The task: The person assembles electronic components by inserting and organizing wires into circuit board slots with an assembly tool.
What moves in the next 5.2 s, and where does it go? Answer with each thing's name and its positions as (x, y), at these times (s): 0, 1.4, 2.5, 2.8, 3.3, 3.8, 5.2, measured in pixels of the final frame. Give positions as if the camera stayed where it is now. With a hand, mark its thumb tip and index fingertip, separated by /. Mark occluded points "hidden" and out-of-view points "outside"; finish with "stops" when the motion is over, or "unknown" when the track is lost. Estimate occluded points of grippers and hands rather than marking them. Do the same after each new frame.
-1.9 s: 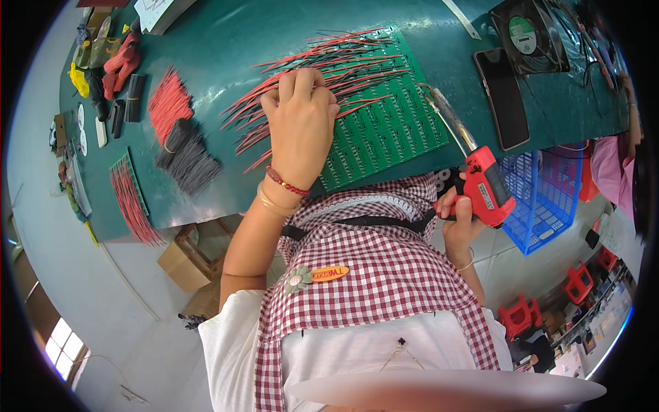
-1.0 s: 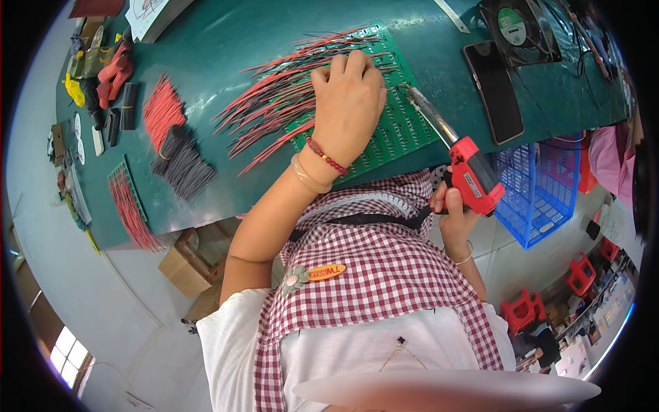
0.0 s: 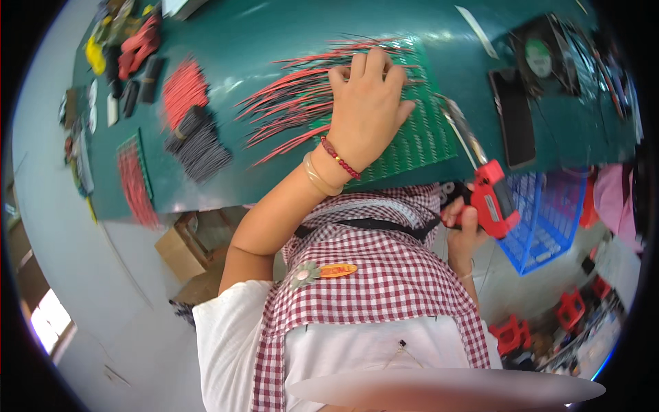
red and black soldering gun: (489, 188) (503, 179) (485, 187) (488, 188) (483, 187) (485, 187) (516, 187)
left hand: (402, 95)/(396, 79) (370, 75)/(369, 68) (415, 95)/(412, 91) (414, 93)/(413, 90) (414, 93)/(414, 89) (414, 94)/(414, 90) (176, 107)/(177, 99)
right hand: (468, 208)/(470, 185) (486, 198)/(487, 177) (468, 206)/(470, 186) (468, 206)/(470, 184) (461, 205)/(465, 187) (465, 206)/(468, 186) (496, 204)/(499, 182)

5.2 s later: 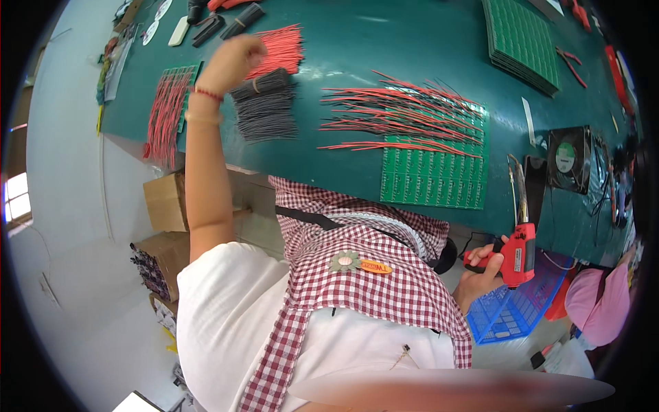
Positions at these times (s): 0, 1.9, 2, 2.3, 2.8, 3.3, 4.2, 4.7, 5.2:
red and black soldering gun: (520, 243) (461, 228) (460, 228) (453, 224) (452, 225) (452, 228) (456, 229) (461, 231) (469, 232)
left hand: (258, 58)/(261, 53) (382, 145)/(373, 146) stops
right hand: (502, 252)/(507, 237) (446, 247)/(450, 227) (444, 247)/(449, 226) (435, 241)/(439, 226) (435, 243)/(438, 225) (431, 246)/(435, 231) (438, 246)/(437, 232) (440, 249)/(442, 227) (451, 251)/(453, 227)

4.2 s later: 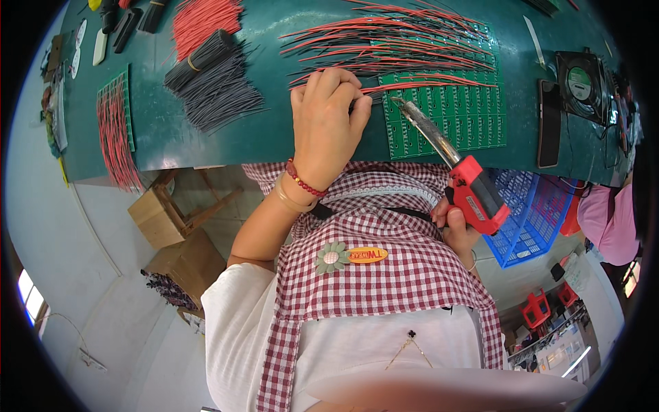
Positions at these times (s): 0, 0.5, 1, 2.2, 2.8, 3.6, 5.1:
red and black soldering gun: (471, 184) (477, 187) (486, 187) (476, 185) (471, 183) (485, 190) (491, 187)
left hand: (366, 101)/(358, 101) (365, 102)/(357, 101) (364, 101)/(356, 100) (379, 98)/(371, 96) (384, 94)/(375, 93) (385, 90)/(379, 88) unknown
right hand: (453, 209)/(449, 189) (457, 214)/(454, 182) (470, 215)/(466, 179) (461, 210)/(457, 180) (454, 209)/(451, 182) (467, 214)/(466, 184) (471, 211)/(468, 183)

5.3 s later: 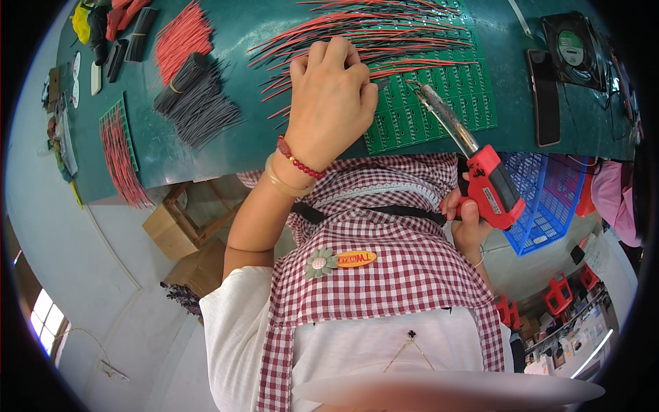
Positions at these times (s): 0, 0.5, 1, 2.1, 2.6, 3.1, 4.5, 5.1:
red and black soldering gun: (486, 175) (489, 178) (480, 178) (493, 173) (488, 174) (482, 184) (474, 183) (469, 182)
left hand: (368, 85)/(358, 84) (370, 72)/(361, 70) (380, 83)/(370, 81) (330, 54)/(342, 50) (338, 80)/(346, 76) (363, 80)/(355, 79) (370, 93)/(363, 96) (375, 92)/(366, 92)
right hand: (467, 203)/(465, 172) (471, 204)/(469, 174) (462, 204)/(460, 175) (475, 198)/(472, 176) (474, 196)/(461, 205) (466, 208)/(464, 183) (458, 210)/(456, 183) (453, 208)/(452, 182)

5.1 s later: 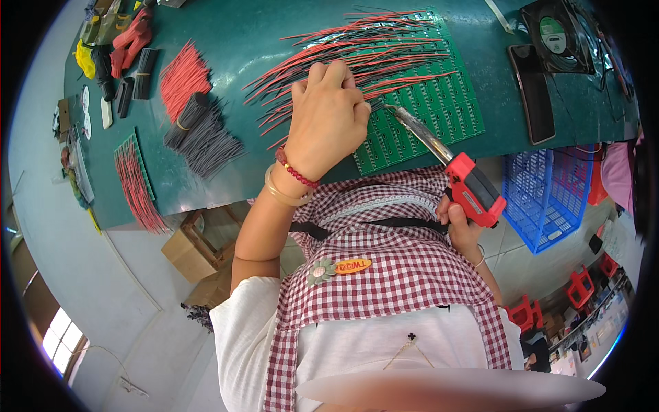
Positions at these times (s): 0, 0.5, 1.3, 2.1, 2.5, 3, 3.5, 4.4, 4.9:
red and black soldering gun: (464, 180) (473, 182) (474, 180) (475, 181) (481, 183) (487, 184) (482, 182) (478, 180) (494, 184)
left hand: (363, 106)/(355, 108) (363, 104)/(354, 107) (373, 102)/(364, 104) (372, 102)/(364, 104) (370, 103)/(363, 103) (380, 87)/(374, 85) (389, 96)/(380, 93) stops
right hand: (450, 207)/(448, 183) (459, 210)/(454, 184) (459, 205)/(458, 183) (460, 207)/(458, 184) (464, 209)/(463, 181) (471, 207)/(469, 180) (465, 204)/(463, 186) (463, 204)/(462, 180) (477, 209)/(475, 179)

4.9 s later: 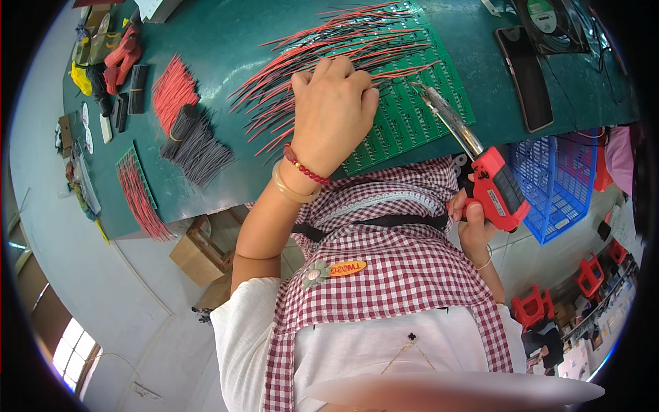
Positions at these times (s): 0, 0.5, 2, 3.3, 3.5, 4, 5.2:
left hand: (372, 91)/(362, 91) (380, 86)/(373, 79) (372, 89)/(361, 88) (394, 81)/(388, 80) stops

